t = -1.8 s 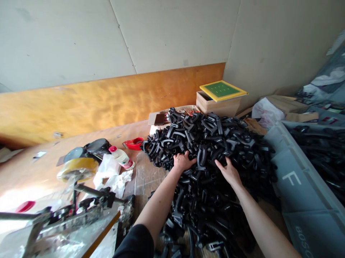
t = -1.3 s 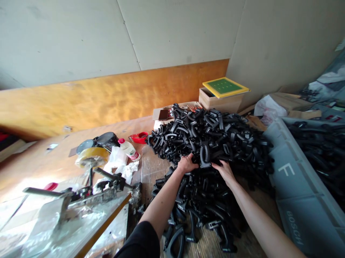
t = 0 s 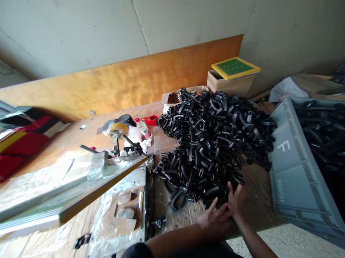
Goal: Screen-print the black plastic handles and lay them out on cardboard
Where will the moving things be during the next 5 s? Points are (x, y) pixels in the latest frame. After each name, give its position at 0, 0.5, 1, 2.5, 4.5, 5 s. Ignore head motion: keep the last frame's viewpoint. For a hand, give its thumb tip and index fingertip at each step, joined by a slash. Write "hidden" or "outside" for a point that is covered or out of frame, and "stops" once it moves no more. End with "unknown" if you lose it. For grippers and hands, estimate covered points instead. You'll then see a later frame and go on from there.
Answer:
aluminium screen-printing frame: (81, 188) (81, 188) (81, 188) (117, 215) (61, 199) (61, 199)
bunch of black plastic handles: (202, 179) (193, 173) (186, 174) stops
left hand: (225, 230)/(229, 222) (190, 205)/(193, 202) (163, 231)/(167, 226) (76, 231)/(87, 214) unknown
right hand: (233, 183)/(237, 179) (212, 179)/(214, 173) (199, 178)/(204, 169) (116, 185)/(116, 173) (133, 187)/(132, 183) (118, 207)/(115, 204)

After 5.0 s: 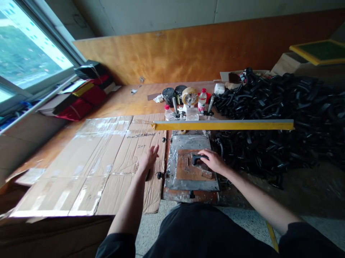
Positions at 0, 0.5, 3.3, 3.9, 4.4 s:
aluminium screen-printing frame: (221, 125) (205, 162) (221, 125) (199, 160) hidden
small ink squeegee: (192, 113) (192, 113) (192, 113) (195, 138) (198, 161)
black plastic handle: (198, 158) hidden (137, 172) stops
right hand: (203, 157)/(199, 155) (218, 149)/(215, 148) (193, 160)/(195, 159) (199, 142)/(198, 135) (201, 163)/(198, 167)

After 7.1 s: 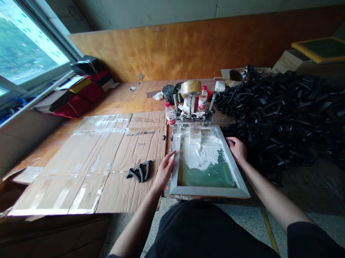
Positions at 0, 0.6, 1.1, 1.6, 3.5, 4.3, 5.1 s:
aluminium screen-printing frame: (206, 161) (201, 158) (202, 159) (227, 124) (204, 160) (202, 158) (227, 129)
small ink squeegee: (195, 134) (198, 167) (195, 152) (194, 111) (194, 111) (196, 157) (194, 115)
left hand: (174, 157)/(176, 153) (179, 162)/(177, 157) (180, 161)/(176, 156) (162, 126)/(174, 125) (175, 160)/(175, 153) (178, 163)/(177, 158) (162, 127)/(174, 128)

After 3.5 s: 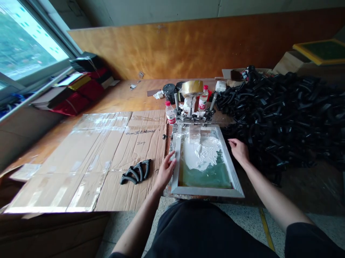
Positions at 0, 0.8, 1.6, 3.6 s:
aluminium screen-printing frame: (204, 160) (202, 158) (229, 129) (206, 160)
small ink squeegee: (195, 133) (197, 157) (195, 115) (195, 115)
left hand: (174, 159)/(175, 153) (178, 162)/(177, 158) (163, 126)/(175, 127) (171, 153)/(176, 150)
right hand: (226, 139)/(224, 135) (201, 160)/(198, 162) unknown

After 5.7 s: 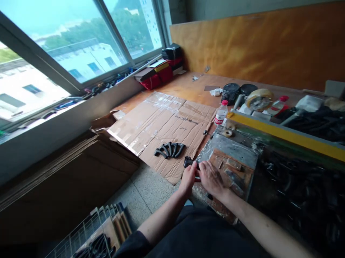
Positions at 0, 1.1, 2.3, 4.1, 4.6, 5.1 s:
aluminium screen-printing frame: (288, 133) (288, 133) (288, 133) (288, 133) (286, 154) (241, 179)
black plastic handle: (180, 150) (175, 142) (189, 105) (194, 101) stops
black plastic handle: (175, 149) (172, 140) (186, 103) (191, 101) stops
black plastic handle: (170, 148) (167, 137) (182, 101) (188, 100) stops
black plastic handle: (165, 150) (162, 135) (178, 99) (185, 100) stops
black plastic handle: (160, 153) (157, 135) (174, 99) (181, 100) stops
black plastic handle: (190, 163) (185, 147) (187, 150) hidden hidden (190, 146)
left hand: (195, 162)/(200, 170) (163, 140)/(160, 145) (186, 109)/(184, 108) unknown
right hand: (198, 169)/(199, 170) (175, 148)/(178, 146) (185, 137)/(189, 135) (272, 199)/(261, 191) (227, 170)/(224, 163) unknown

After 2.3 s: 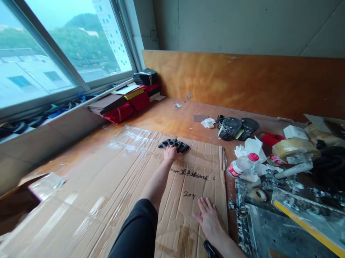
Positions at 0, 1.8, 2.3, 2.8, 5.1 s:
aluminium screen-printing frame: (313, 222) (313, 222) outside outside outside
black plastic handle: (184, 148) (216, 166) stops
black plastic handle: (180, 145) (212, 168) stops
black plastic handle: (175, 143) (210, 170) stops
black plastic handle: (169, 143) (206, 173) stops
black plastic handle: (163, 145) (202, 177) stops
black plastic handle: (210, 249) hidden hidden outside outside
right hand: (195, 212)/(198, 201) outside outside unknown

